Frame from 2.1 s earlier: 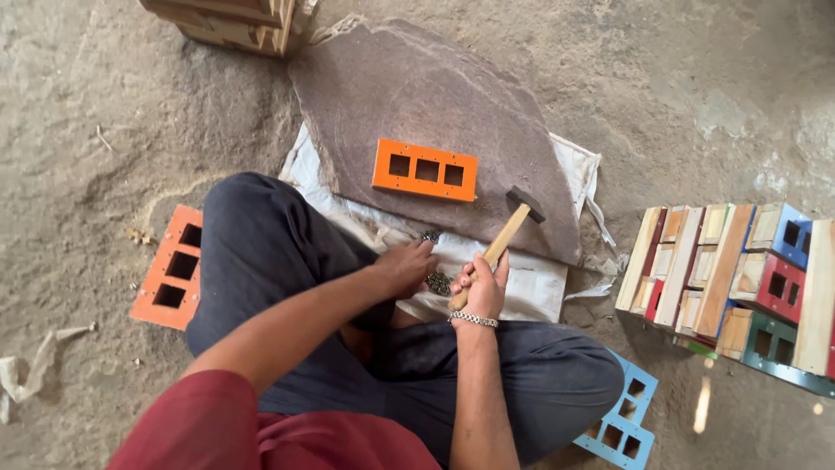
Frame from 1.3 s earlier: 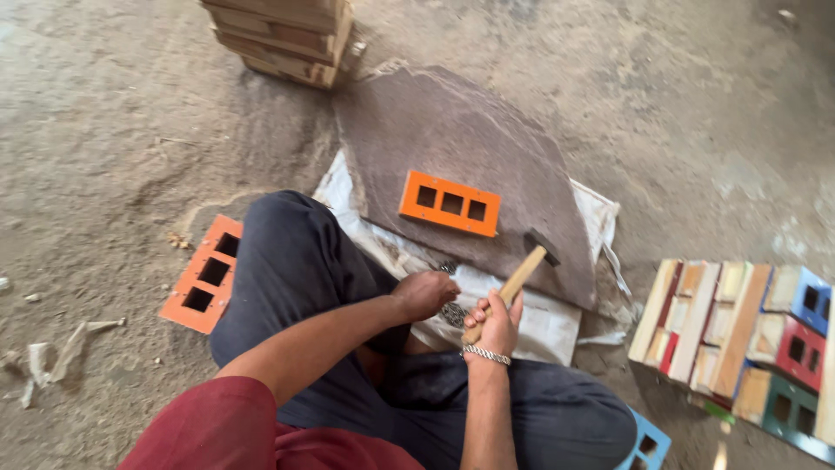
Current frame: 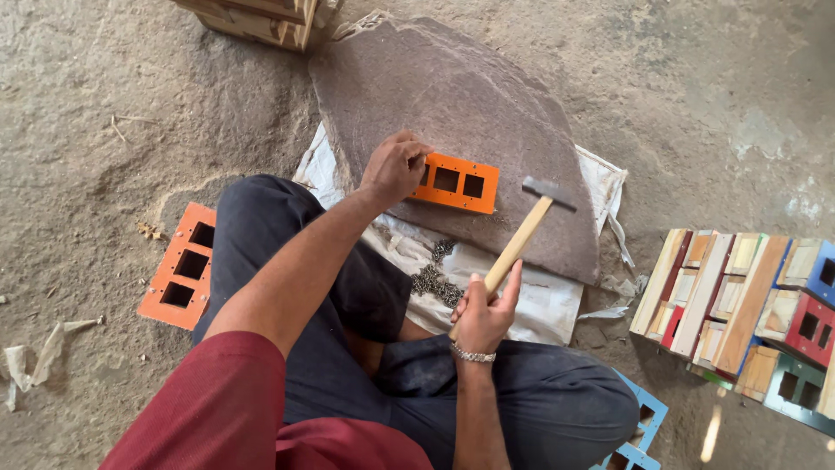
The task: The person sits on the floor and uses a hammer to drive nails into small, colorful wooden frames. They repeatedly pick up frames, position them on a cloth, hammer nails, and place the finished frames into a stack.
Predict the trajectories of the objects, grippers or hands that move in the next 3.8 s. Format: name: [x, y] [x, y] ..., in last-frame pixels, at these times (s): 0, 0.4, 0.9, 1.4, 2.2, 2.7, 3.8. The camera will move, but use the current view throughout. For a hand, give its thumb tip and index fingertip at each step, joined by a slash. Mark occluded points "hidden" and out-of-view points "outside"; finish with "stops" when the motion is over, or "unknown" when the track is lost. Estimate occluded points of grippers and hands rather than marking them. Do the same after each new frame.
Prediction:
wooden-handled hammer: [519, 243] [477, 234] [470, 221] [460, 210] [460, 208] [678, 359] [511, 247]
left hand: [423, 156]/[431, 151] [430, 156]/[433, 154] [434, 155]/[436, 156] [433, 156]/[432, 125] [432, 157]/[424, 121] [416, 149]/[413, 121] [436, 193]/[440, 141]
right hand: [474, 279]/[517, 261] [446, 283]/[486, 255] [446, 279]/[481, 246] [447, 265]/[474, 227] [448, 262]/[474, 223] [527, 286]/[562, 300] [478, 263]/[482, 264]

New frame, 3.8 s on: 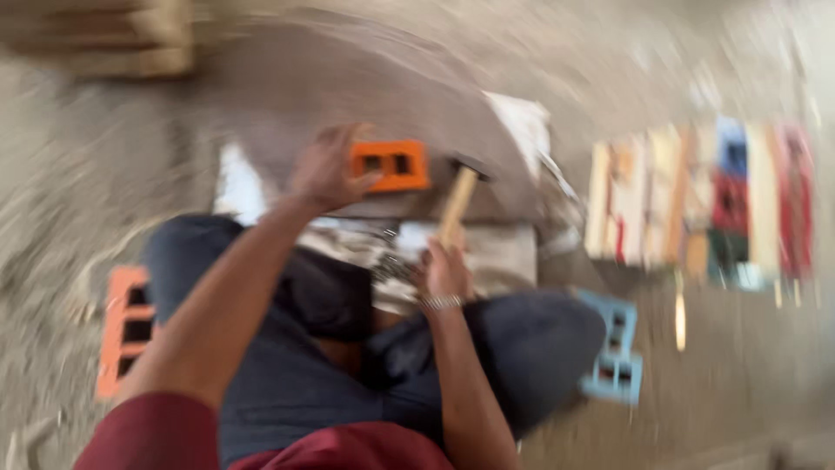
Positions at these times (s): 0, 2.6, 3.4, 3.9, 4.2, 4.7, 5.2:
wooden-handled hammer: [455, 209] [448, 209] [446, 214] [429, 190] [412, 177] [429, 214] [388, 188]
wooden box with orange faceplate: [376, 166] hidden [613, 330] stops
plain wooden box frame: hidden outside [309, 174] [323, 161] [321, 161] [322, 159] [368, 152]
left hand: [367, 179]/[354, 127] outside [349, 195]/[333, 176] [320, 158]/[318, 151] [320, 160]/[318, 152] [294, 174]/[290, 155] [343, 180]/[323, 150]
right hand: [429, 234]/[434, 234] [424, 228]/[426, 233] [436, 226]/[429, 224] [423, 252]/[453, 203] [410, 245]/[430, 202] [412, 264]/[440, 222] [393, 265]/[410, 225]

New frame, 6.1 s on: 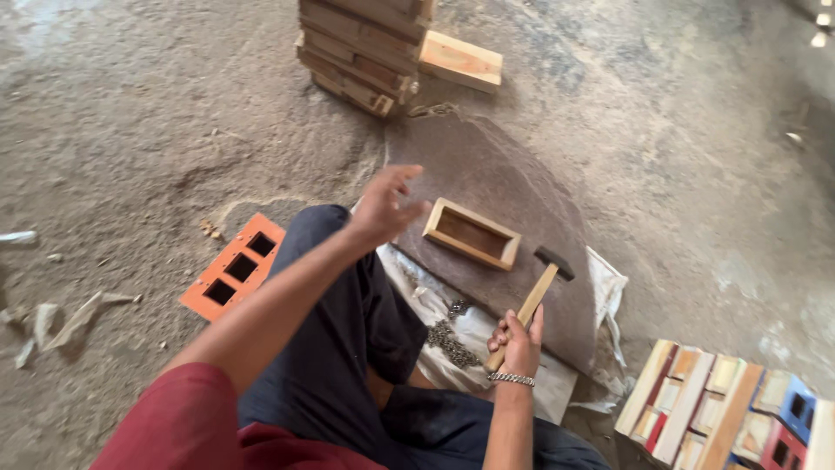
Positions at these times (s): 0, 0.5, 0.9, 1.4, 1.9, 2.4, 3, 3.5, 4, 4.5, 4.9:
orange three-hole faceplate: [239, 268] [244, 261] [245, 194] [477, 246] [477, 240] [474, 256] [469, 247] [470, 243] [466, 230] stops
left hand: [423, 206]/[412, 172] [265, 280]/[231, 233] [271, 222]/[234, 171] [463, 271]/[500, 224] [439, 255]/[430, 210] [432, 253]/[435, 227] [432, 228]/[429, 216] [434, 225]/[433, 210] [424, 247]/[439, 177] [418, 235]/[443, 197] [422, 251]/[444, 183]
right hand: [508, 314]/[536, 300] [486, 311]/[521, 309] [483, 311]/[520, 310] [491, 324]/[544, 328] [476, 280]/[529, 263] [507, 295]/[515, 285] [475, 289]/[531, 267] [474, 286]/[523, 262] [473, 278]/[520, 228] [479, 281]/[508, 226] [469, 282]/[513, 226]

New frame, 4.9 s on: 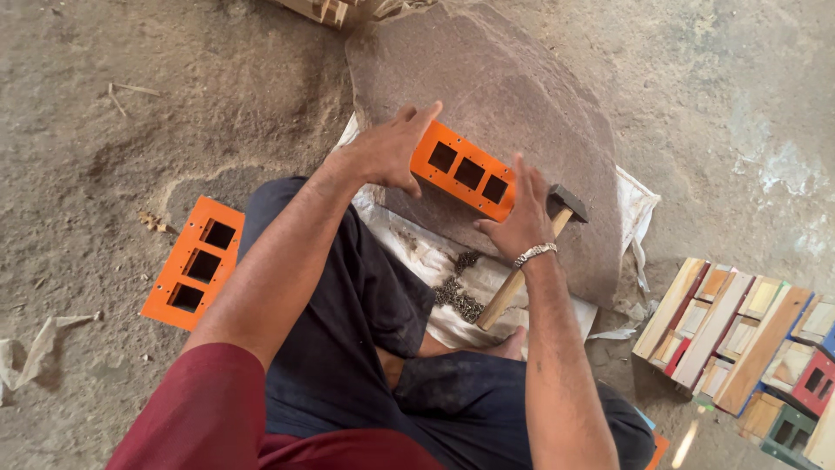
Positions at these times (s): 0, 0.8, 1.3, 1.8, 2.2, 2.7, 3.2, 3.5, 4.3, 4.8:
wooden-handled hammer: [538, 248] [538, 248] [533, 255] [530, 254] [534, 254] [535, 254] [547, 257] [552, 257] [531, 237] [547, 237]
left hand: [417, 195]/[433, 105] [430, 196]/[419, 143] [440, 284]/[445, 278] [442, 287]/[441, 286] [467, 235]/[466, 231] [488, 162]/[492, 155] [492, 170]/[496, 168] [493, 173]/[498, 170] [495, 165]/[503, 137] [493, 166]/[498, 135]
right hand: [475, 224]/[525, 151] [467, 216]/[536, 173] [485, 291]/[529, 281] [491, 276]/[509, 270] [491, 274]/[507, 267] [490, 279]/[502, 269] [516, 274]/[509, 267] [514, 277]/[517, 262] [493, 285]/[527, 257] [500, 285]/[537, 261]

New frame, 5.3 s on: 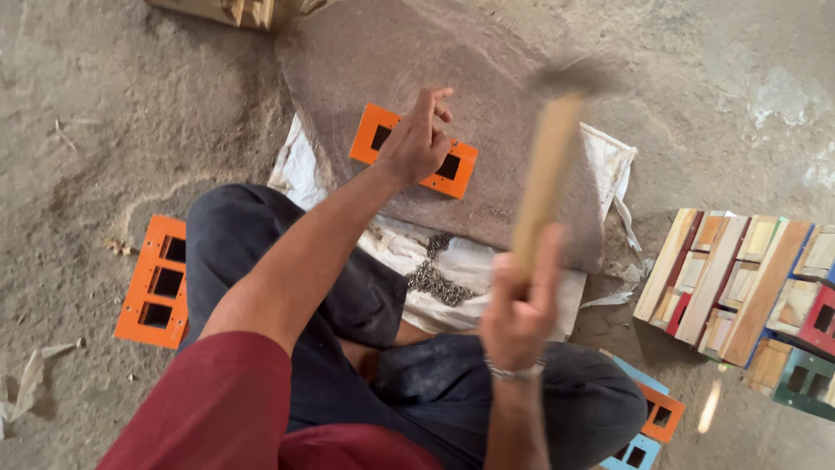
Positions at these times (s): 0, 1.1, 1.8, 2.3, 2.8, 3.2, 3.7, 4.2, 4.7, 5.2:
wooden-handled hammer: [543, 183] [521, 218] [522, 183] [523, 162] [509, 212] [509, 213] [511, 220] [503, 230] stops
bunch of faceplates with green top: hidden hidden hidden hidden outside [58, 313] [137, 296] stops
left hand: [441, 136]/[446, 91] [462, 135]/[460, 79] [380, 164]/[420, 85] unknown
right hand: [510, 262]/[557, 230] [483, 257]/[521, 231] unknown

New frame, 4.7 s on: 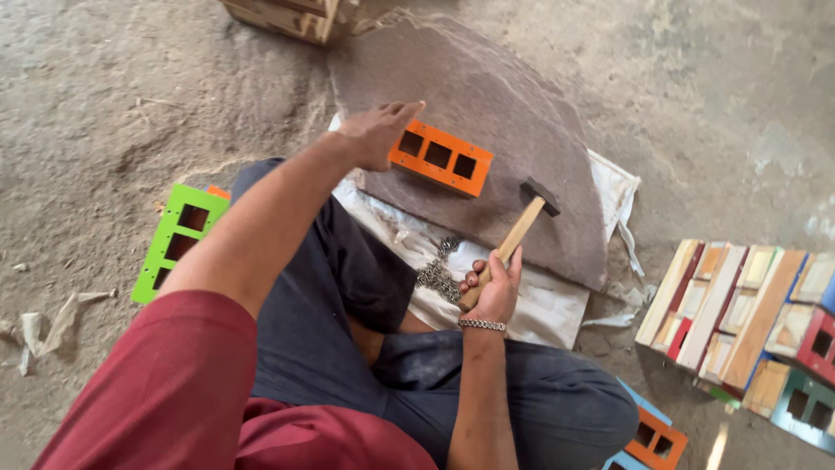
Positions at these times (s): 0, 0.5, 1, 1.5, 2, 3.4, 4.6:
wooden-handled hammer: [515, 238] [516, 242] [514, 241] [515, 237] [512, 239] [484, 209] [461, 186]
left hand: [385, 168]/[419, 98] [386, 185]/[417, 113] [444, 235]/[458, 198] [436, 275]/[436, 274] [436, 204]/[432, 198] [430, 143]/[433, 142] [428, 142]/[425, 103]
right hand: [495, 253]/[515, 240] [499, 255]/[519, 244] [497, 252]/[519, 241] [497, 250]/[517, 236] [496, 250]/[517, 237] [459, 265]/[492, 235] [445, 246]/[470, 212]

